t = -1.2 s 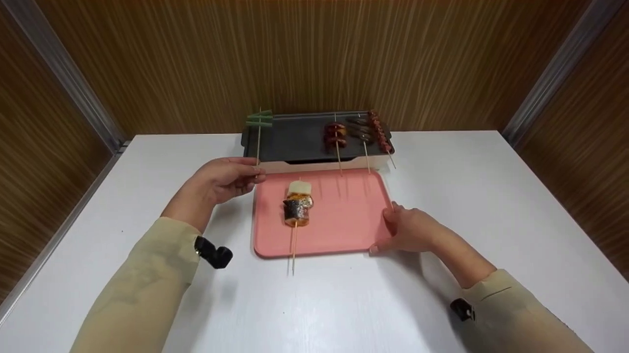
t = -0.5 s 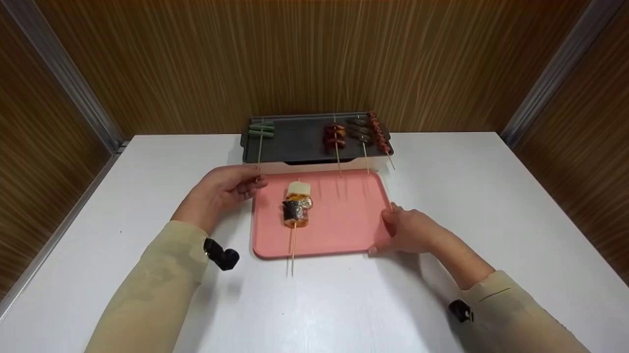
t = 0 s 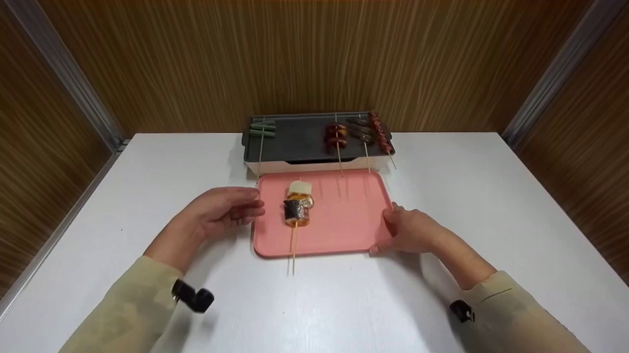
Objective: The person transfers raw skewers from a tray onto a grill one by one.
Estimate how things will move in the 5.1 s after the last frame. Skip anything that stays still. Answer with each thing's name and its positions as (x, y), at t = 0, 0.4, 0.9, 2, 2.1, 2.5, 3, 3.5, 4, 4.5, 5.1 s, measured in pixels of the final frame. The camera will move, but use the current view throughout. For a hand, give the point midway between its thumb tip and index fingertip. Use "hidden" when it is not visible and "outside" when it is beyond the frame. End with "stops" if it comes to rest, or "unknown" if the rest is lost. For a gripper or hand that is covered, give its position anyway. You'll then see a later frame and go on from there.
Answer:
fish and tofu chunk skewer: (298, 207) (298, 207) (298, 207) (298, 206) (297, 207) (297, 205) (299, 204) (302, 205) (306, 196) (303, 164) (302, 132)
left hand: (265, 193) (277, 233) (289, 248) (301, 247) (301, 246) (302, 245) (303, 245) (303, 247) (304, 243) (304, 215) (309, 172)

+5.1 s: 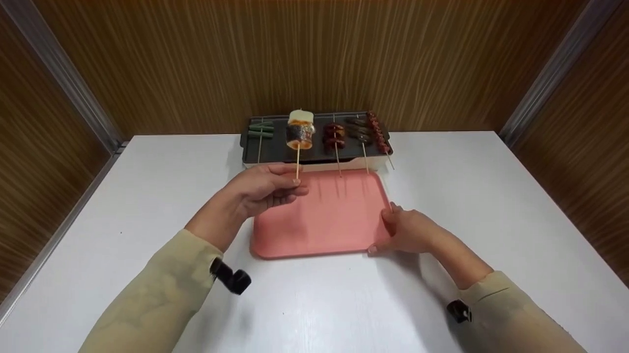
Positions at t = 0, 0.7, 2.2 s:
left hand: (308, 173) (307, 161) (307, 180)

